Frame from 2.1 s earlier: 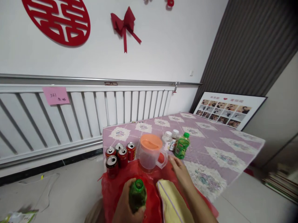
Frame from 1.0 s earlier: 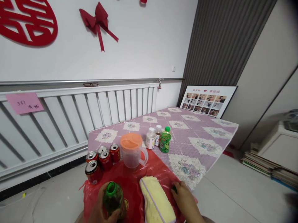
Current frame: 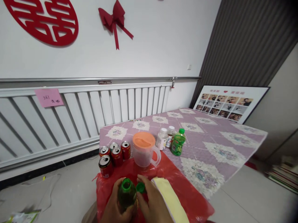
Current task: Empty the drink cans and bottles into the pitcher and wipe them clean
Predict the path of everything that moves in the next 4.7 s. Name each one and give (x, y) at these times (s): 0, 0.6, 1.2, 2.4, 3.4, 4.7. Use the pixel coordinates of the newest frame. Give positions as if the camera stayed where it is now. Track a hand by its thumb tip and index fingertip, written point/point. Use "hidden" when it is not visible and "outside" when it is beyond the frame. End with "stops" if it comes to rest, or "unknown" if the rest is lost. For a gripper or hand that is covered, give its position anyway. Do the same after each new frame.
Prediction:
green bottle cap: (140, 188) (143, 188) (142, 192) (127, 179) (129, 180) (126, 181)
left hand: (133, 200)/(126, 180) (134, 200)/(127, 180) (134, 200)/(127, 179) (132, 206)/(127, 177) stops
right hand: (139, 193)/(136, 176) (142, 194)/(139, 175) (140, 195)/(137, 182) (129, 183)/(120, 173) (123, 185)/(129, 182) (120, 187)/(126, 177)

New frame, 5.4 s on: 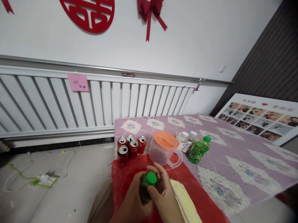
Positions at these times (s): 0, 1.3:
right hand: (148, 185)/(153, 166) (149, 179)/(148, 172)

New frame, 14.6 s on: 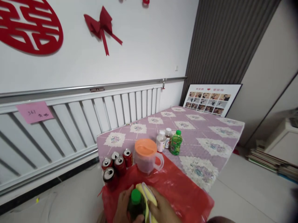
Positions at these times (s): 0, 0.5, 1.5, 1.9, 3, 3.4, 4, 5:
yellow cloth: (149, 201) (151, 212) (150, 214) (150, 215) (149, 219) (148, 211) (150, 220) (149, 220)

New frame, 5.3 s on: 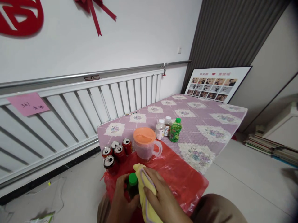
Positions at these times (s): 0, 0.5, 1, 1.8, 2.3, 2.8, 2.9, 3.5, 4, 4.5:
yellow cloth: (147, 194) (148, 201) (144, 191) (146, 199) (145, 200) (146, 197) (148, 195) (145, 191) (147, 199) (147, 195)
left hand: (136, 193)/(130, 176) (133, 195)/(132, 173) (132, 194)/(132, 172) (129, 197)/(134, 172) (129, 197)/(135, 171) (134, 191)/(126, 173) (134, 191)/(127, 174) (133, 190)/(132, 171) (132, 192)/(132, 171) (133, 193)/(133, 171)
right hand: (147, 187)/(142, 167) (148, 189)/(139, 173) (145, 181)/(135, 164) (149, 193)/(142, 174) (147, 193)/(142, 175) (148, 192)/(145, 174) (150, 190)/(147, 172) (142, 176)/(136, 163) (145, 183)/(138, 176) (146, 180)/(139, 167)

